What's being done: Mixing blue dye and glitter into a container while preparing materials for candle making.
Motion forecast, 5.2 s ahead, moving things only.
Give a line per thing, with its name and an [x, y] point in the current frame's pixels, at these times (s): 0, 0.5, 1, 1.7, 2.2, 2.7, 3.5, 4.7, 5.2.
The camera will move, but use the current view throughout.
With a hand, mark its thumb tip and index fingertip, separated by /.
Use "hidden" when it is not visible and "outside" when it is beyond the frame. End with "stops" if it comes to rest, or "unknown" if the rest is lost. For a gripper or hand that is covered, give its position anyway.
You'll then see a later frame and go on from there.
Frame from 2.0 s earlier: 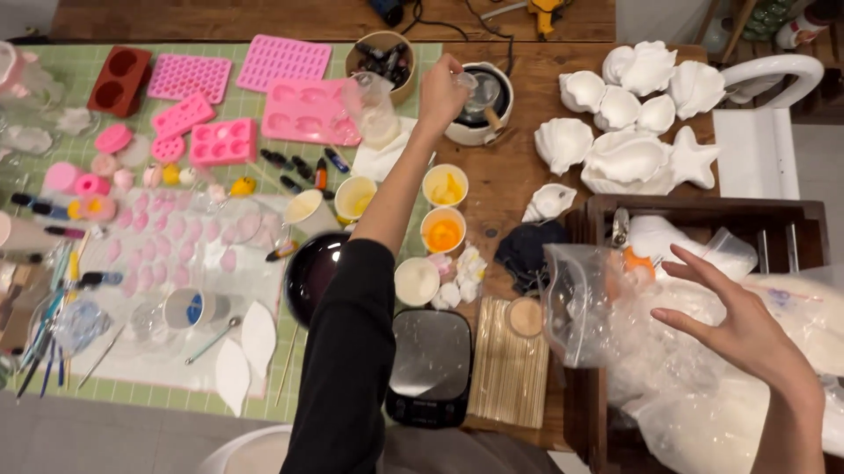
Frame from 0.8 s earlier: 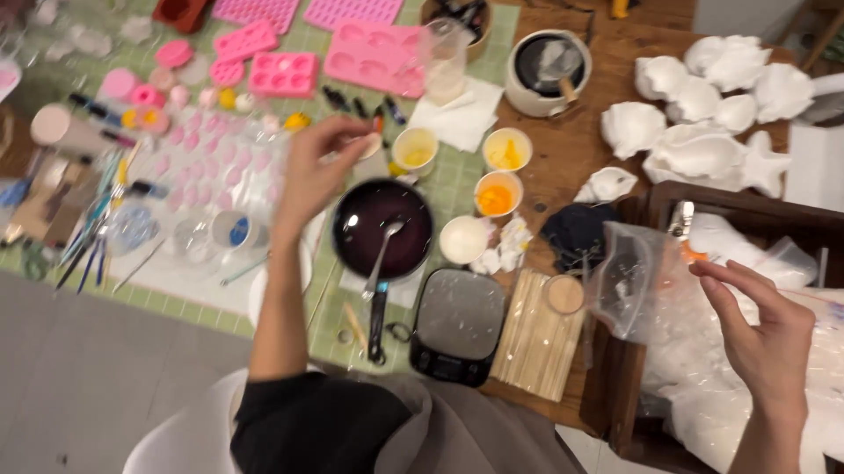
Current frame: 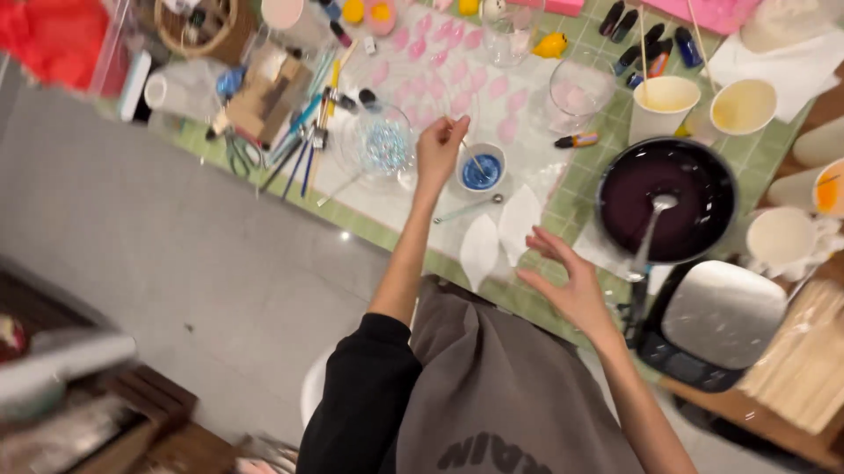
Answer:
paper cup of blue mixture: [481, 169] [497, 155] [514, 149] [538, 158] [543, 163] [537, 159] [536, 157] [551, 148] [551, 144]
thin wooden stirring stick: [468, 149] [478, 137] [485, 114] [488, 140] [493, 129] [494, 122] [477, 110] [521, 86] [516, 91]
left hand: [467, 119]/[461, 126] [484, 139]/[482, 142] [495, 121]/[491, 124] [505, 172]/[500, 161] [514, 167]/[509, 159] [517, 148]/[511, 144] [514, 130]/[511, 132] [540, 110]/[534, 110] [529, 93]/[521, 107]
right hand: [523, 272]/[537, 227] [476, 180]/[519, 136] [492, 171]/[529, 133] [503, 188]/[572, 144] [506, 185]/[566, 144] [508, 181]/[561, 136] [512, 179]/[563, 137] [523, 172]/[581, 132] [522, 169]/[588, 130]

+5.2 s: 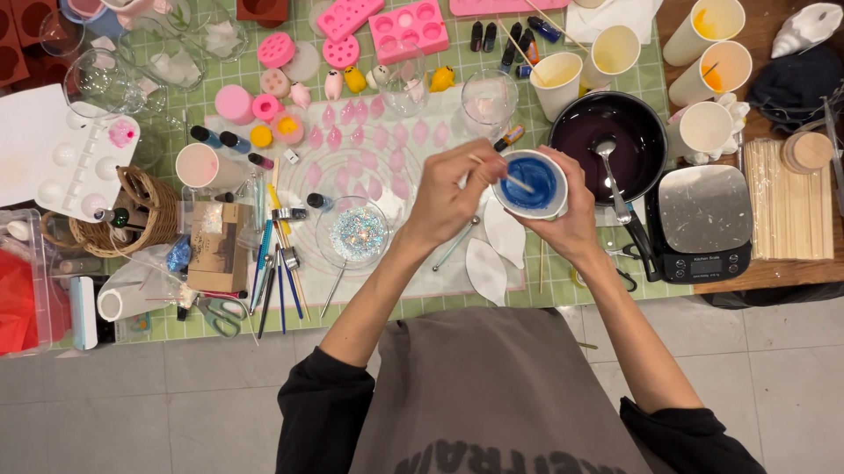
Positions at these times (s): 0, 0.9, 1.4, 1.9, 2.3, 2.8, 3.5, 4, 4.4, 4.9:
thin wooden stirring stick: [502, 174] [494, 169] [522, 160] [532, 140] [528, 157] [524, 160] [533, 166] [507, 190] [524, 209] [524, 190]
left hand: [500, 163]/[498, 174] [504, 165]/[497, 170] [544, 158]/[530, 160] [552, 140]/[538, 138] [545, 158]/[532, 156] [538, 156]/[530, 160] [548, 167]/[539, 164] [510, 197]/[509, 191] [522, 216]/[529, 212] [532, 194]/[527, 189]

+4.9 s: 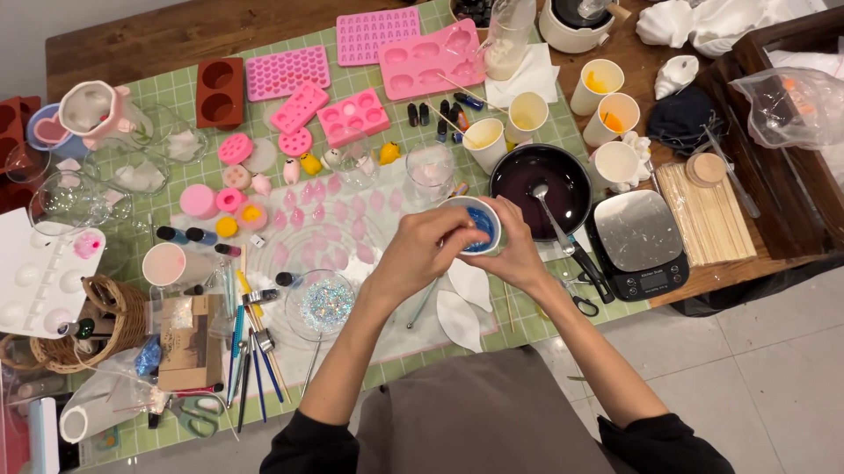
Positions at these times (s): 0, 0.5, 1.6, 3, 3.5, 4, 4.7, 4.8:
paper cup of blue mixture: [472, 225] [476, 226] [475, 223] [482, 227] [486, 224] [491, 226] [485, 225] [480, 224]
thin wooden stirring stick: [468, 229] [446, 212] [451, 204] [465, 211] [468, 209] [483, 215] [489, 235] [497, 248]
left hand: [474, 231]/[470, 227] [451, 205]/[448, 210] [456, 200]/[450, 202] [471, 209]/[466, 209] [470, 208]/[469, 203] [484, 219]/[479, 217] [482, 242]/[488, 234] [487, 251]/[494, 246]

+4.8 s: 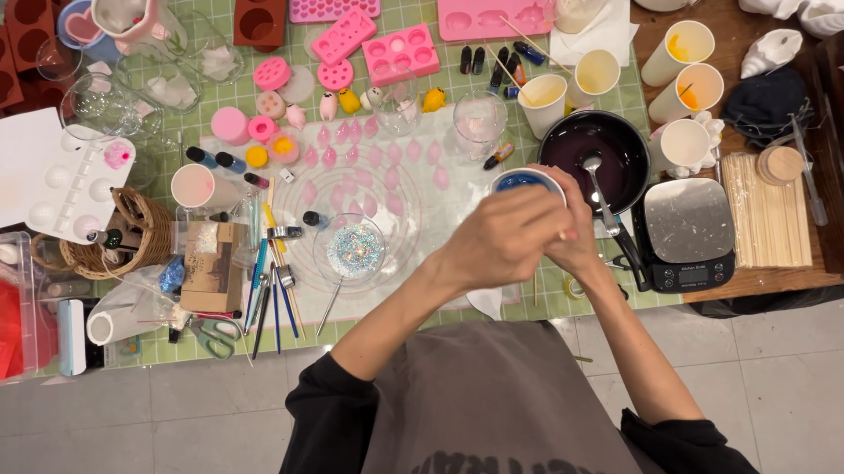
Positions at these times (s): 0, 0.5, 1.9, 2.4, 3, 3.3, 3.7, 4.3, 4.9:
paper cup of blue mixture: [531, 196] [535, 198] [538, 204] [599, 150] [633, 50] [626, 64] [626, 69] [614, 79] [614, 79]
thin wooden stirring stick: [557, 233] [553, 249] [507, 196] [583, 137] [636, 8] [626, 25] [611, 54] stops
left hand: [544, 235]/[556, 232] [551, 250]/[550, 250] [518, 205]/[497, 150] [628, 167]/[598, 73] [653, 67]/outside [645, 80]/[641, 3] [647, 84]/[641, 16] [557, 108]/[555, 102] [587, 162]/[587, 157]
right hand: [519, 226]/[543, 170] [542, 245]/[551, 165] [527, 229]/[564, 174] [606, 175]/[646, 109] [741, 111]/[765, 81] [735, 104]/[753, 79] [731, 104]/[739, 87] [760, 158]/[757, 153] [693, 175]/[702, 171]

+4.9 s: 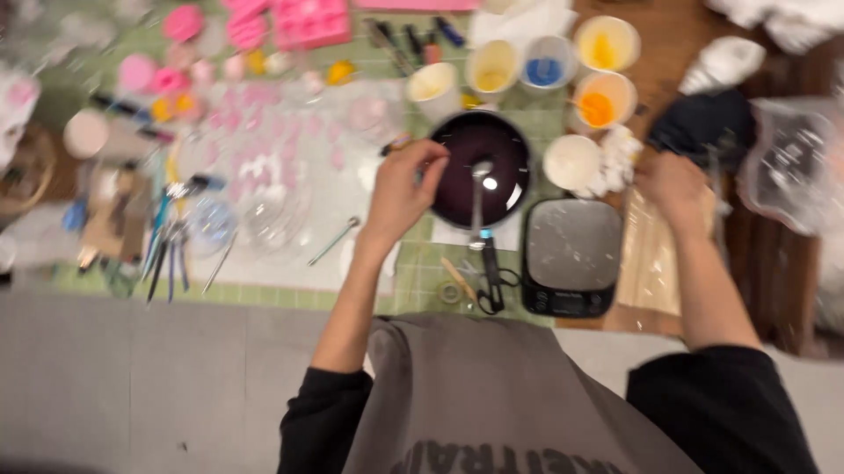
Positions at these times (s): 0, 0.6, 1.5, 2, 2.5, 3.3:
long wooden skewer: hidden hidden [403, 222] [446, 182] outside outside
left hand: [443, 162]/[442, 156] [385, 202]/[386, 199] [409, 238]/[409, 241] [442, 160]/[451, 144] outside outside
right hand: [635, 179]/[648, 177] [653, 181]/[663, 183] [661, 181]/[656, 184] [650, 174]/[656, 189] [643, 193]/[639, 198] outside

